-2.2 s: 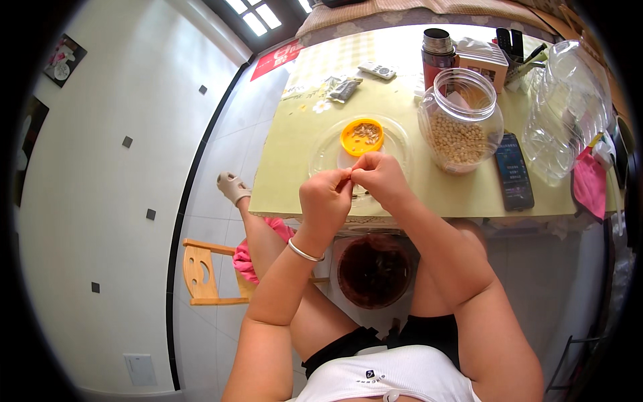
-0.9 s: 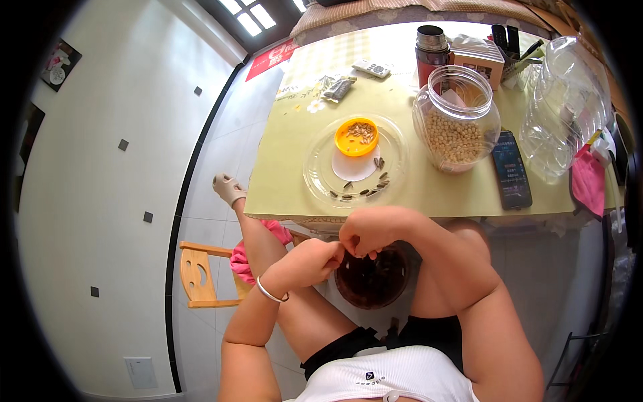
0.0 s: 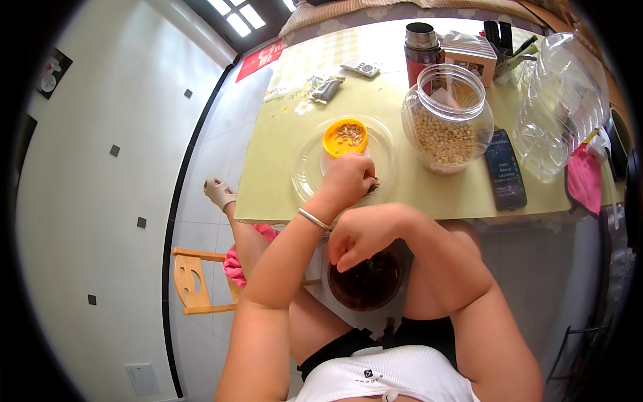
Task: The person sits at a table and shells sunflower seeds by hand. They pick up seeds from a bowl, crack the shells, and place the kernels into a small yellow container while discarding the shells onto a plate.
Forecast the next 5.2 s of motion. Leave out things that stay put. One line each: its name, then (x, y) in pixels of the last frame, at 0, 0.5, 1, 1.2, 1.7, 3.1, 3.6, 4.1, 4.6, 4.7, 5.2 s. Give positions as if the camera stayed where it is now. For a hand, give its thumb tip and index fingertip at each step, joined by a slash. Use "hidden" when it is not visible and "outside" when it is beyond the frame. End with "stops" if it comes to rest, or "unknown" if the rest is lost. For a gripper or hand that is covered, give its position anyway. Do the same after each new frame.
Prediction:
left hand: (370, 179)/(369, 174) (358, 177)/(356, 173) (369, 173)/(370, 169) (366, 174)/(368, 170) (361, 172)/(363, 171) (337, 177)/(338, 170) (339, 179)/(341, 167) (332, 182)/(332, 171) (332, 178)/(332, 173) (328, 175)/(330, 170) (325, 138)/(326, 136)
right hand: (344, 266)/(347, 263) (363, 136)/(359, 147) (360, 143)/(356, 147) (355, 152)/(349, 149) (353, 154)/(347, 152) (339, 173)/(345, 175) (342, 173)/(346, 175) (339, 177)/(342, 177) (336, 177)/(339, 178) (338, 174)/(340, 175) (340, 261)/(338, 263)

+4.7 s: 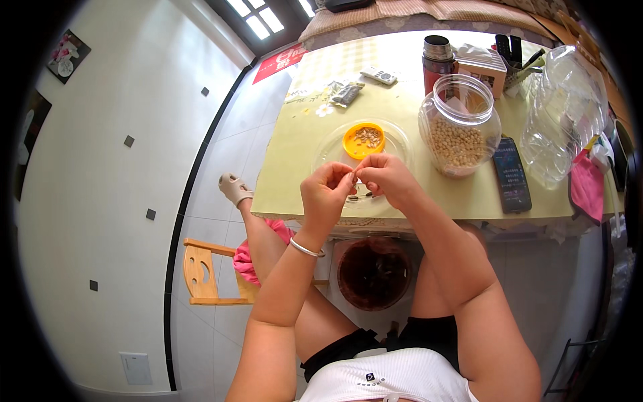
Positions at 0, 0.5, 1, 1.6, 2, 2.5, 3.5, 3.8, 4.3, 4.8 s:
sunflower seed: hidden (381, 163) (381, 162) (367, 166) (358, 169) (353, 172) (350, 184) hidden hidden hidden
left hand: (348, 172)/(350, 168) (345, 139)/(346, 138) (355, 168)/(355, 166) (357, 205)/(356, 202) (353, 175)/(357, 166) (351, 174)/(352, 168) (343, 182)/(342, 174) (334, 167)/(334, 164) (350, 148)/(347, 147) (353, 222)/(351, 222)
right hand: (358, 172)/(359, 173) (354, 255)/(352, 258) (386, 159)/(386, 159) (384, 159)/(385, 159) (361, 171)/(364, 173) (354, 171)/(355, 173) (355, 179)/(355, 178) (353, 217)/(353, 218) (360, 223)/(365, 222) (384, 161)/(384, 162)

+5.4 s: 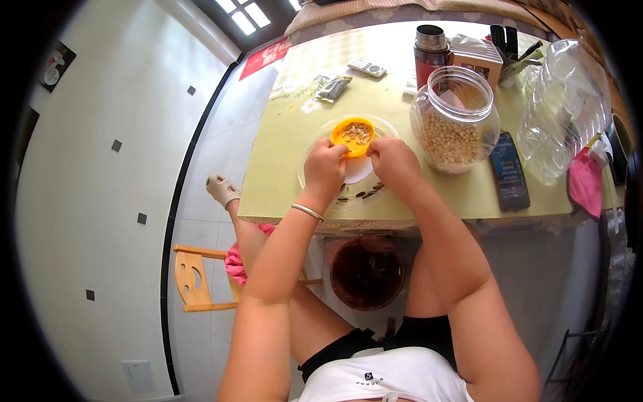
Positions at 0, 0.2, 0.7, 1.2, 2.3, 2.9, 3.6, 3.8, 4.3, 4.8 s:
small yellow container: (353, 137) (343, 138) (313, 154) (332, 155) (337, 153) stops
sunflower seed: hidden hidden hidden hidden (343, 172) (341, 176) (339, 179) (338, 180) (334, 196) (342, 242)
left hand: (341, 156)/(344, 150) (330, 155)/(332, 149) (309, 172)/(310, 168) (329, 175)/(330, 169) (341, 177)/(342, 169) (340, 179)/(341, 174) (334, 179)/(333, 173) (331, 179)/(333, 174) (325, 190)/(329, 189) (341, 241)/(337, 238)
right hand: (377, 153)/(372, 154) (374, 153)/(369, 153) (360, 154)/(352, 153) (364, 154)/(364, 152) (341, 172)/(345, 175) (343, 176)/(348, 176) (342, 176)/(344, 179) (341, 177)/(343, 180) (339, 190)/(343, 192) (347, 239)/(348, 238)

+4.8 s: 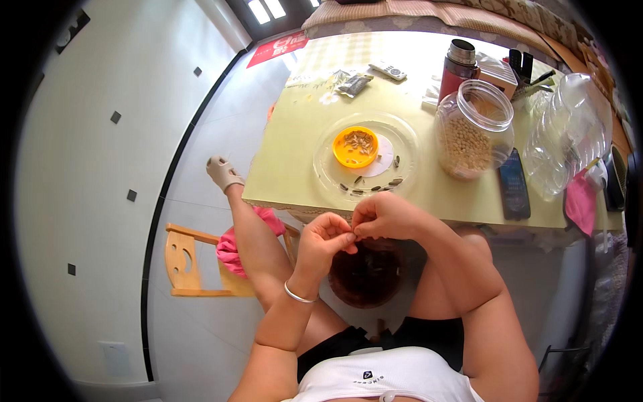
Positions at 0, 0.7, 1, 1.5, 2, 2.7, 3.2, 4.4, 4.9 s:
sunflower seed: hidden hidden hidden (394, 155) (345, 212) (333, 219) (337, 223) (334, 225) hidden
left hand: (353, 233)/(349, 229) (365, 270)/(366, 267) (367, 273)/(367, 273) (366, 256)/(363, 254) (338, 222)/(333, 208) (329, 226)/(329, 216) (338, 229)/(335, 216) (334, 227)/(337, 228) (360, 262)/(363, 255)
right hand: (361, 232)/(361, 230) (403, 158)/(403, 154) (403, 161)/(403, 158) (395, 161)/(395, 157) (352, 208)/(351, 205) (336, 222)/(339, 222) (340, 222)/(342, 222) (341, 225)/(339, 222) (370, 161)/(366, 156)

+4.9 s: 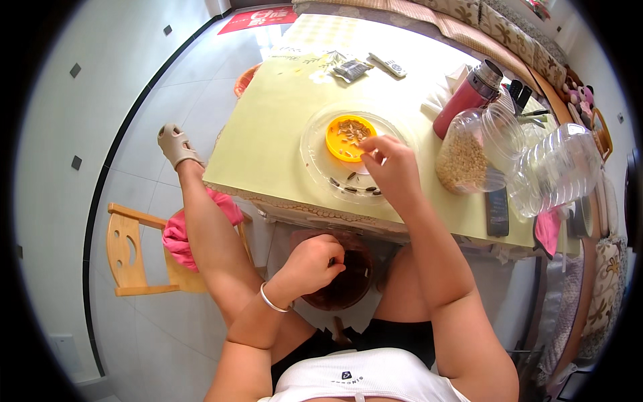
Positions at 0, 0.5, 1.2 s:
left hand: (339, 267)/(343, 259) (342, 244)/(341, 234) (315, 219)/(318, 207)
right hand: (365, 157)/(362, 151) (357, 173)/(360, 170) (322, 212)/(324, 216)

